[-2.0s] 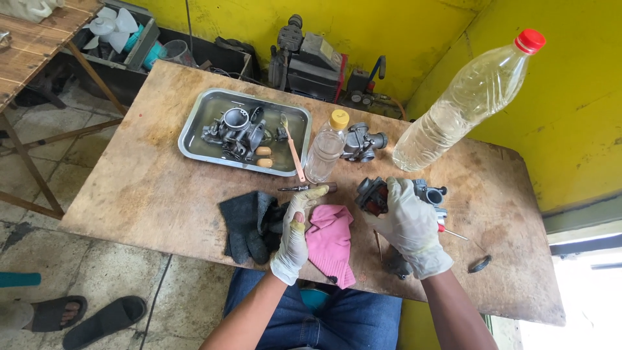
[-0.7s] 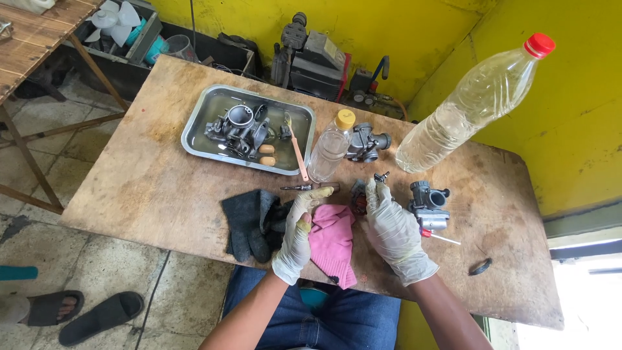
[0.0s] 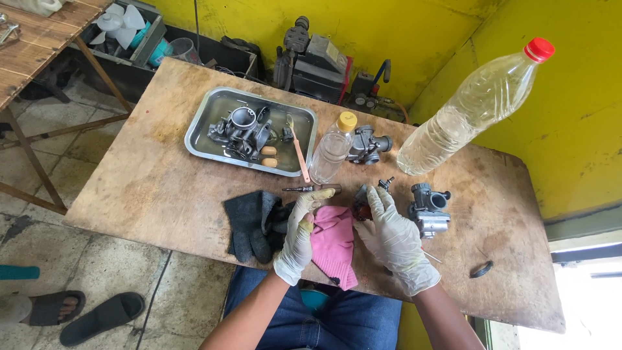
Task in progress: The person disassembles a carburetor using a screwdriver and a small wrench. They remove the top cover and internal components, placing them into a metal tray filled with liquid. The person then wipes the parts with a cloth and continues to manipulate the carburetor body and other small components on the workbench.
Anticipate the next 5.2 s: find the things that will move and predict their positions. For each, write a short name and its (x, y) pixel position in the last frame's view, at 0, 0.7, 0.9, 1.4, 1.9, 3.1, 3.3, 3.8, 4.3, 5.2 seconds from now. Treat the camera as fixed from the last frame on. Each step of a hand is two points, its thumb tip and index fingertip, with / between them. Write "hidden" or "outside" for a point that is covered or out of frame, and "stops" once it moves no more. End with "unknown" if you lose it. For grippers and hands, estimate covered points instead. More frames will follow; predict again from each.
purple-handled screwdriver: (426, 254) (456, 243) (451, 254) (375, 268) (338, 250) stops
left hand: (323, 206)/(334, 200) (310, 215)/(327, 191) (311, 215)/(328, 191) (294, 213)/(310, 192) (270, 199)/(280, 187) (287, 158)/(294, 147) (282, 157)/(293, 158) (282, 158)/(297, 158) (278, 158)/(285, 163) (281, 153)/(289, 155)
right hand: (360, 224)/(370, 188) (443, 226)/(439, 212) (433, 237)/(440, 225) (315, 266)/(315, 242) (310, 252)/(310, 232) stops

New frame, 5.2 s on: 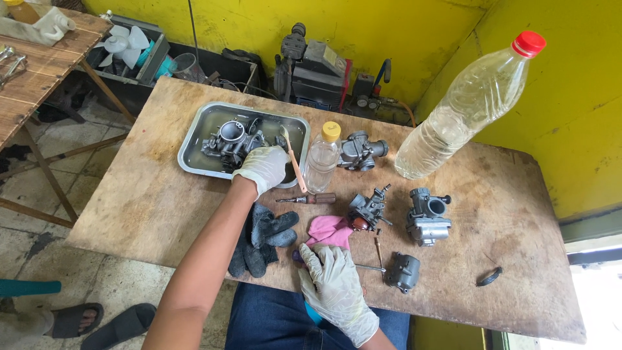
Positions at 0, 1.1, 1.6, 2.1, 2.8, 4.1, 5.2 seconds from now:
left hand: (275, 164)/(285, 165) (276, 174)/(278, 178) (284, 178)/(278, 178) (274, 172)/(276, 173) (276, 168)/(280, 169) (277, 174)/(275, 175) (279, 170)/(275, 175)

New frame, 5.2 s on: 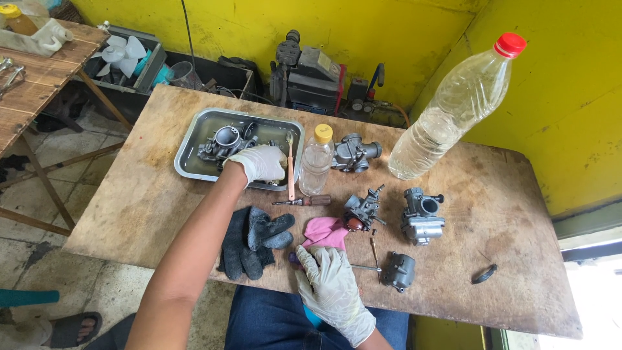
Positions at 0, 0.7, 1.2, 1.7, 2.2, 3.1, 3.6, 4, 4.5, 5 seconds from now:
left hand: (275, 173)/(271, 178) (268, 178)/(272, 177) (267, 177)/(277, 174) (275, 177)/(275, 174) (272, 170)/(280, 169) (270, 178)/(273, 168) stops

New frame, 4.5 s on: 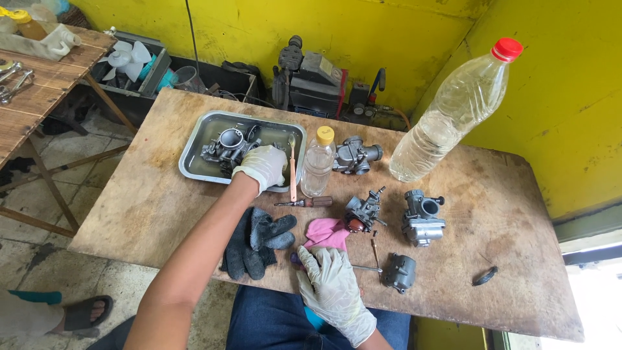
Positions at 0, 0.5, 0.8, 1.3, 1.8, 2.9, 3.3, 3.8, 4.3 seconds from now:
left hand: (275, 175)/(275, 170) (269, 170)/(273, 172) (270, 173)/(280, 168) (278, 172)/(289, 159) (282, 193)/(292, 185) (248, 230)/(268, 216) (249, 238)/(259, 221) stops

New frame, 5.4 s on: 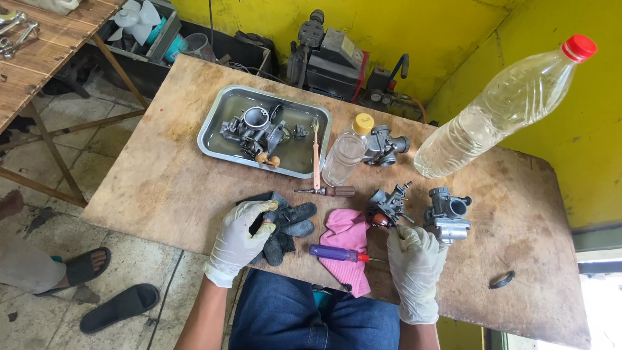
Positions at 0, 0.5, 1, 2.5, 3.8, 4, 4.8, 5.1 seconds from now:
thin black rubber gasket: hidden hidden (380, 235) (397, 242) (493, 237) (489, 231) (483, 230) (483, 230)
right hand: (394, 230)/(396, 236) (379, 234)/(379, 231) (371, 250)/(373, 241) (412, 255)/(412, 258) (508, 249)/(498, 253) (506, 247)/(496, 247) (403, 221)/(409, 223) (407, 214)/(409, 219)

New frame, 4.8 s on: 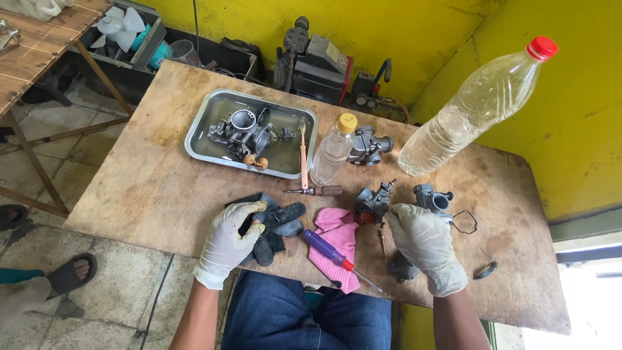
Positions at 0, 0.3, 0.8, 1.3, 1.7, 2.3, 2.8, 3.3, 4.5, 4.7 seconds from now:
carburetor with red-brown float: (372, 203) (370, 207) (465, 224) (481, 195) (483, 200) stops
right hand: (389, 216)/(395, 219) (393, 210)/(394, 214) (515, 218)/(511, 215) (508, 190)/(503, 192) (510, 206)/(505, 203) (527, 217)/(539, 200) (297, 232)/(296, 227) (305, 230)/(305, 227) (391, 224)/(394, 226) (391, 229)/(391, 225)

